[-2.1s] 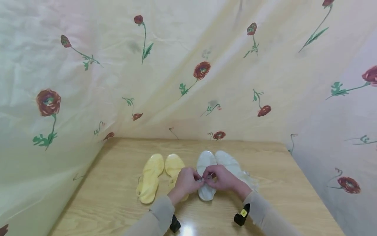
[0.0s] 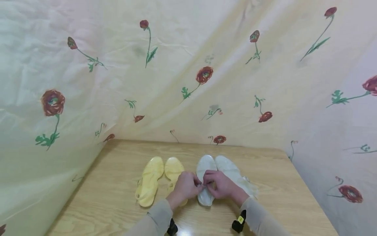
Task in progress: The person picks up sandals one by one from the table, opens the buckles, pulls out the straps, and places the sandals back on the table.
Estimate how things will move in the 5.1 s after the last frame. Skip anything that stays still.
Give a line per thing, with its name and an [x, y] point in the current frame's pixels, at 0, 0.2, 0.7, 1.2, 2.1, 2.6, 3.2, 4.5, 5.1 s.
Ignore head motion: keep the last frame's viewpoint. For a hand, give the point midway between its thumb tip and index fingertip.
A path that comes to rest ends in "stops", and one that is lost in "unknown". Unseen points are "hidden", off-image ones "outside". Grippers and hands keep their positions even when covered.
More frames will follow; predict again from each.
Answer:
left hand: [208, 186] [208, 186] [208, 186] [208, 186] [208, 186] [208, 187] [206, 176] [213, 183] [212, 184]
right hand: [212, 186] [211, 184] [211, 185] [211, 186] [211, 186] [214, 183] [209, 172] [213, 184] [214, 185]

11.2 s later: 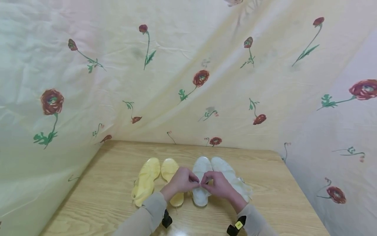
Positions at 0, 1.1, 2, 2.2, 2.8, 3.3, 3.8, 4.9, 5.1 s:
left hand: [206, 184] [207, 184] [205, 184] [205, 184] [206, 184] [205, 181] [196, 171] [243, 179] [246, 182]
right hand: [207, 185] [208, 184] [206, 186] [208, 186] [207, 185] [211, 180] [206, 167] [249, 180] [247, 181]

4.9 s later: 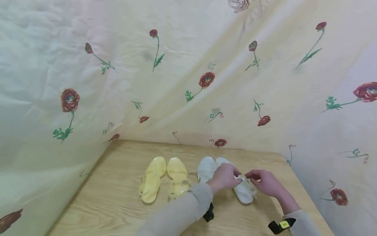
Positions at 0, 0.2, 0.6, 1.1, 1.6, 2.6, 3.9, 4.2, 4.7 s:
left hand: [247, 178] [250, 180] [248, 181] [252, 180] stops

